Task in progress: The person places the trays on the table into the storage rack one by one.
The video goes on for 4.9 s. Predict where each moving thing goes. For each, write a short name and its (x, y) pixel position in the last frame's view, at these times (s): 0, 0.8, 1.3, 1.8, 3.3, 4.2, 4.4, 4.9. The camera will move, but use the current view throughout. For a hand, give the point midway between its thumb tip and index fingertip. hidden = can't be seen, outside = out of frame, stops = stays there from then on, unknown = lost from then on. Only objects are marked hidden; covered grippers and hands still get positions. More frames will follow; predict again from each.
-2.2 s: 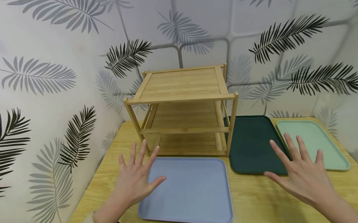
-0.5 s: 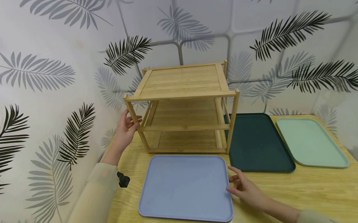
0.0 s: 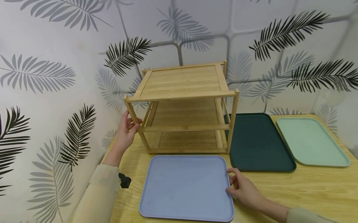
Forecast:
lavender blue tray: (187, 186) (192, 185) (203, 183) (208, 169) (197, 93) (195, 87) (193, 88) (190, 87)
right hand: (223, 174) (225, 167) (240, 167) (252, 156) (248, 81) (237, 75) (234, 76) (230, 75)

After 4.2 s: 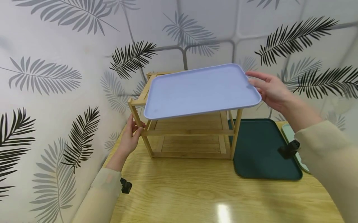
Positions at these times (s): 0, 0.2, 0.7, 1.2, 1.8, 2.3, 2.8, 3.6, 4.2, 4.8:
lavender blue tray: (200, 91) (198, 92) (194, 91) (194, 91) (194, 91) (192, 87) (188, 82) stops
right hand: (242, 79) (239, 80) (235, 79) (248, 82) (239, 100) (232, 97) (222, 95) (256, 96) (267, 158) (255, 172)

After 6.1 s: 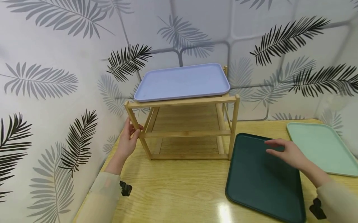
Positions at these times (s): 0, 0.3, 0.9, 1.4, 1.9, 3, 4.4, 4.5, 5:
dark green tray: (265, 174) (265, 174) (264, 179) (262, 190) (258, 195) hidden (195, 163) (192, 161) (188, 143)
right hand: (259, 144) (262, 135) (264, 145) (269, 157) (269, 161) unknown

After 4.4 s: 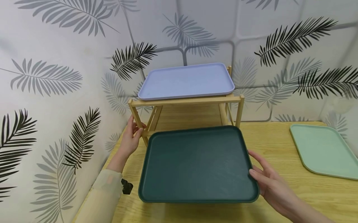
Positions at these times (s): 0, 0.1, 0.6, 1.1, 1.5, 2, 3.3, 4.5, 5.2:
dark green tray: (197, 163) (195, 161) (191, 143) (189, 129) (189, 130) (189, 131) (188, 119) (190, 114) (190, 114)
right hand: (244, 155) (241, 153) (232, 140) (229, 131) (229, 134) (229, 146) (219, 136) (240, 143) (298, 155)

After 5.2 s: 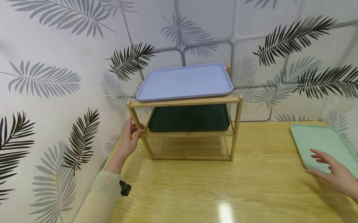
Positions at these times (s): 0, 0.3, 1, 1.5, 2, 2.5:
mint green tray: (326, 150) (326, 150) (319, 156) (281, 152) (278, 152) (277, 152)
right hand: (298, 155) (301, 158) (291, 171) (284, 176) (298, 164) (296, 166)

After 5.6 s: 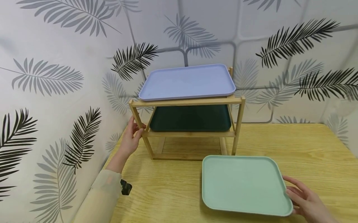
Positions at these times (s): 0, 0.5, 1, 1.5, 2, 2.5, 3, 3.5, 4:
mint green tray: hidden (211, 179) (194, 161) (192, 155) (191, 153) (191, 153) (191, 151) (192, 144) (193, 143)

